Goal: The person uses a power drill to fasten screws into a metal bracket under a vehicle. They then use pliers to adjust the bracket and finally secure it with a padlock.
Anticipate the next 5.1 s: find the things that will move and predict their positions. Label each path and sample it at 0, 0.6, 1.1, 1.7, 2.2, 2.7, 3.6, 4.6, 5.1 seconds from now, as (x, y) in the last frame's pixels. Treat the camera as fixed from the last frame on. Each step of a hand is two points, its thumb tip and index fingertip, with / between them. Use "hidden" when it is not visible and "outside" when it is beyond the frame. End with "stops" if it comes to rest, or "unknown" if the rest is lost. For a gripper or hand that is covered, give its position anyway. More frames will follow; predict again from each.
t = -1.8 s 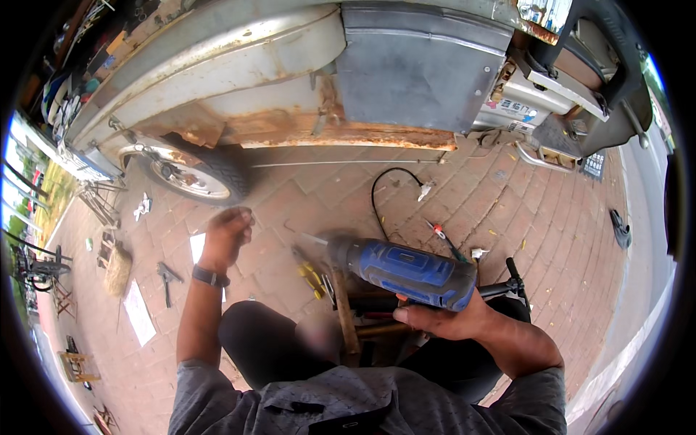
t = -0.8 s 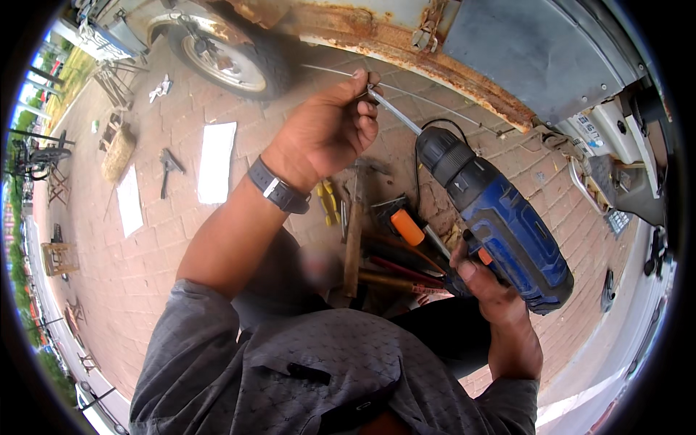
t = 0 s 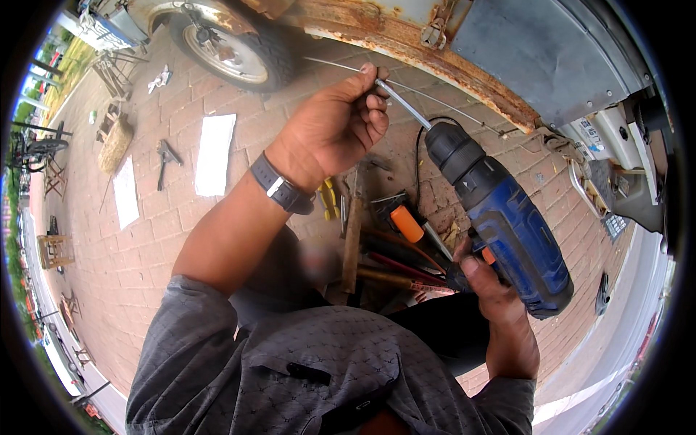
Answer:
blue and black cordless drill: (506, 226) (494, 234) (510, 226) (480, 226) (482, 245) (522, 263) (547, 256) (540, 236) (544, 227)
small metal bracket with holes: hidden hidden (253, 193) (262, 163) (271, 138) (506, 38) (496, 14) (489, 3) (494, 6)
small silver screw: (376, 79) (380, 71) (384, 68) (372, 116) (370, 110) (447, 109) (484, 106) (483, 105) (476, 87)
left hand: (368, 67)/(384, 76) (365, 60)/(393, 75) (243, 134)/(245, 129) (254, 198)/(246, 201) (270, 137)/(271, 141) (455, 23)/(455, 32) (442, 1)/(449, 10) (480, 20)/(484, 22) (476, 15)/(480, 18)
right hand: (461, 261)/(469, 246) (452, 259)/(465, 252) (464, 266)/(479, 224) (446, 268)/(455, 224) (443, 275)/(453, 265) (484, 295)/(497, 283) (508, 286)/(519, 247) (499, 262)/(516, 230) (503, 252)/(515, 215)

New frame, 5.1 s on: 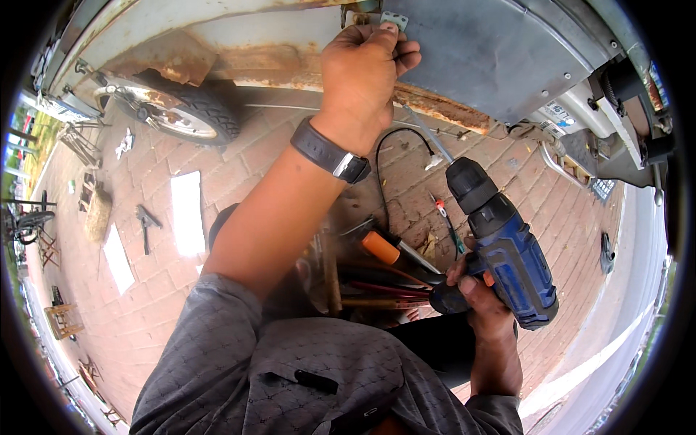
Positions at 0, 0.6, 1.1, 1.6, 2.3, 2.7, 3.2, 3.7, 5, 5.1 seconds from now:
blue and black cordless drill: (507, 246) (510, 241) (513, 236) (514, 231) (517, 228) stops
small silver screw: (408, 111) (411, 100) (414, 94) (416, 89) (416, 82) (415, 77) (415, 76) (417, 75) stops
right hand: (462, 283)/(474, 236) (465, 277)/(478, 230) (474, 271)/(473, 229) (466, 270)/(473, 243) (471, 265)/(478, 239) (471, 266)/(482, 228) (471, 266)/(485, 223) (469, 267)/(481, 224) (473, 269)/(487, 223) (476, 267)/(487, 222)

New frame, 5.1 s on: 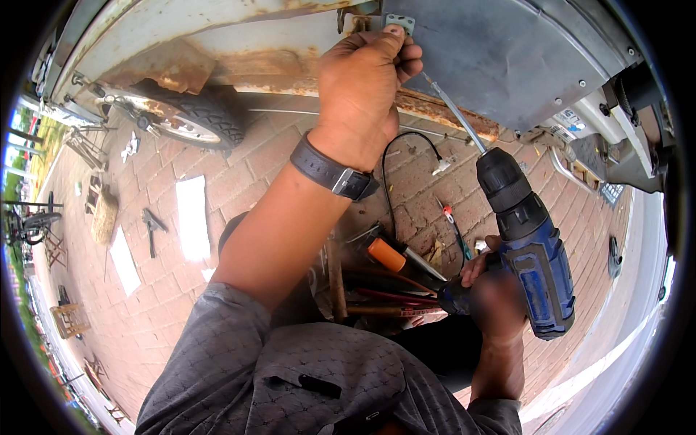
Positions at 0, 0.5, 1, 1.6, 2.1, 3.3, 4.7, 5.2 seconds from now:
blue and black cordless drill: (530, 245) (531, 248) (467, 239) (452, 231) (447, 230) (379, 240) (357, 236) (354, 240)
small metal bracket with holes: (399, 25) (402, 26) (409, 28) (410, 28) (410, 29) (395, 41) outside outside
small silver screw: (427, 78) (434, 44) (416, 31) (417, 28) (415, 27) (404, 42) (394, 47) (390, 52)
right hand: (481, 285)/(494, 237) (467, 277)/(486, 243) (408, 254)/(429, 249) (397, 247)/(415, 242) (392, 246)/(414, 237) (373, 247)/(397, 223) (331, 243)/(363, 214) (331, 239)/(359, 212)

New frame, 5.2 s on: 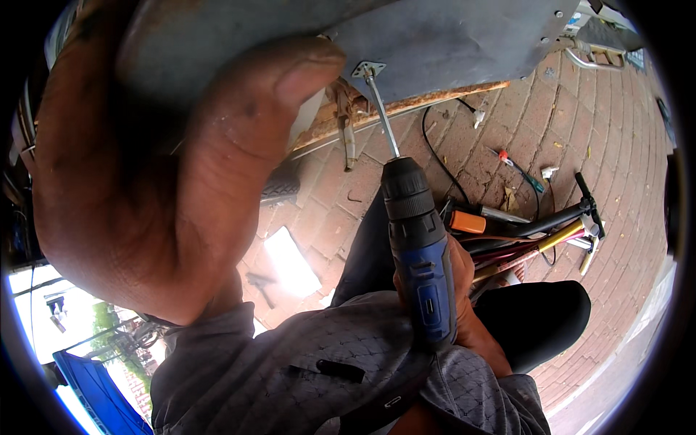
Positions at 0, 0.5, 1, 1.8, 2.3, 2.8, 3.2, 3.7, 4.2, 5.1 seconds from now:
blue and black cordless drill: (421, 252) (421, 253) (418, 252) (420, 246) (420, 245) (420, 244) (419, 242) (423, 240) (423, 238) (445, 224)
small silver screw: (368, 73) (366, 73) (366, 72) (364, 75) (362, 73) (360, 72) (360, 73) (361, 70) (360, 71) (312, 143)
left hand: (245, 72)/outside (242, 71)/outside (249, 68)/outside (248, 76)/(158, 4) (250, 76)/(169, 7) (251, 74)/(177, 7) (248, 77)/(179, 11) (245, 84)/(179, 18) (245, 83)/(186, 21) (247, 144)/(192, 84)
right hand: (404, 258)/(416, 229) (401, 258)/(418, 230) (400, 258)/(419, 229) (403, 253)/(421, 226) (402, 254)/(420, 227) (402, 255)/(416, 230) (402, 253)/(413, 232) (400, 255)/(413, 230) (400, 251)/(413, 231) (424, 231)/(427, 216)

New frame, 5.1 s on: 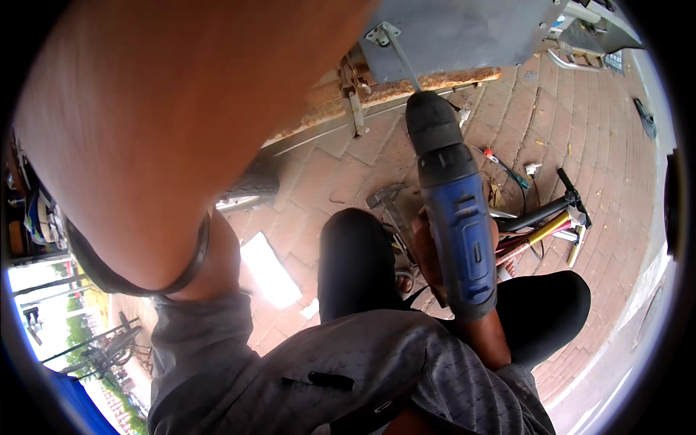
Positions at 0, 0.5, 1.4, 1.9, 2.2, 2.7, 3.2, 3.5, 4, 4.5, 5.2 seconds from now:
blue and black cordless drill: (455, 204) (493, 199) (470, 168) (479, 171) (482, 170) (480, 171) (476, 170) (476, 172) (504, 214) (484, 238) (439, 236)
small metal bracket with holes: (383, 34) (379, 25) (373, 14) (379, 17) (377, 16) (378, 17) (374, 20) (376, 20) (377, 31) stops
left hand: (306, 12)/outside (371, 99)/outside (382, 23)/(393, 25) (385, 25)/(391, 22) (383, 21)/(390, 23) (384, 26)/(389, 20) (380, 23)/(389, 24) (383, 23)/(391, 23) (365, 38)/(376, 35) (297, 250)/(296, 244) (329, 256)/(326, 256)
right hand: (434, 213)/(434, 199) (438, 201)/(454, 189) (437, 199)/(446, 188) (439, 198)/(450, 189) (439, 196)/(451, 188) (436, 198)/(450, 185) (436, 198)/(447, 191) (436, 200)/(448, 192) (457, 230)/(476, 226) (463, 268)/(458, 231) (432, 258)/(431, 249)

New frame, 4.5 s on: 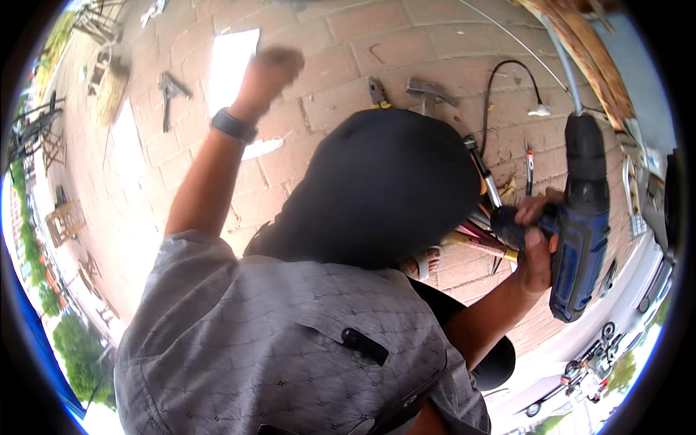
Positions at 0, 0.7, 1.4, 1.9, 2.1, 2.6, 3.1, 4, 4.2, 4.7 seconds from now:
blue and black cordless drill: (582, 220) (503, 175) (592, 220) (592, 220) (591, 219) (578, 215) (594, 200) (600, 170) (602, 168) (602, 164)
left hand: (302, 62)/(301, 58) (310, 105)/(305, 104) unknown
right hand: (532, 230)/(555, 190) (476, 190)/(484, 180) (544, 219)/(564, 221) (541, 213)/(565, 217) (539, 211)/(562, 217) (549, 210)/(561, 210) (558, 188)/(568, 200) (562, 157)/(576, 163) (570, 157)/(581, 161) (568, 153)/(586, 156)

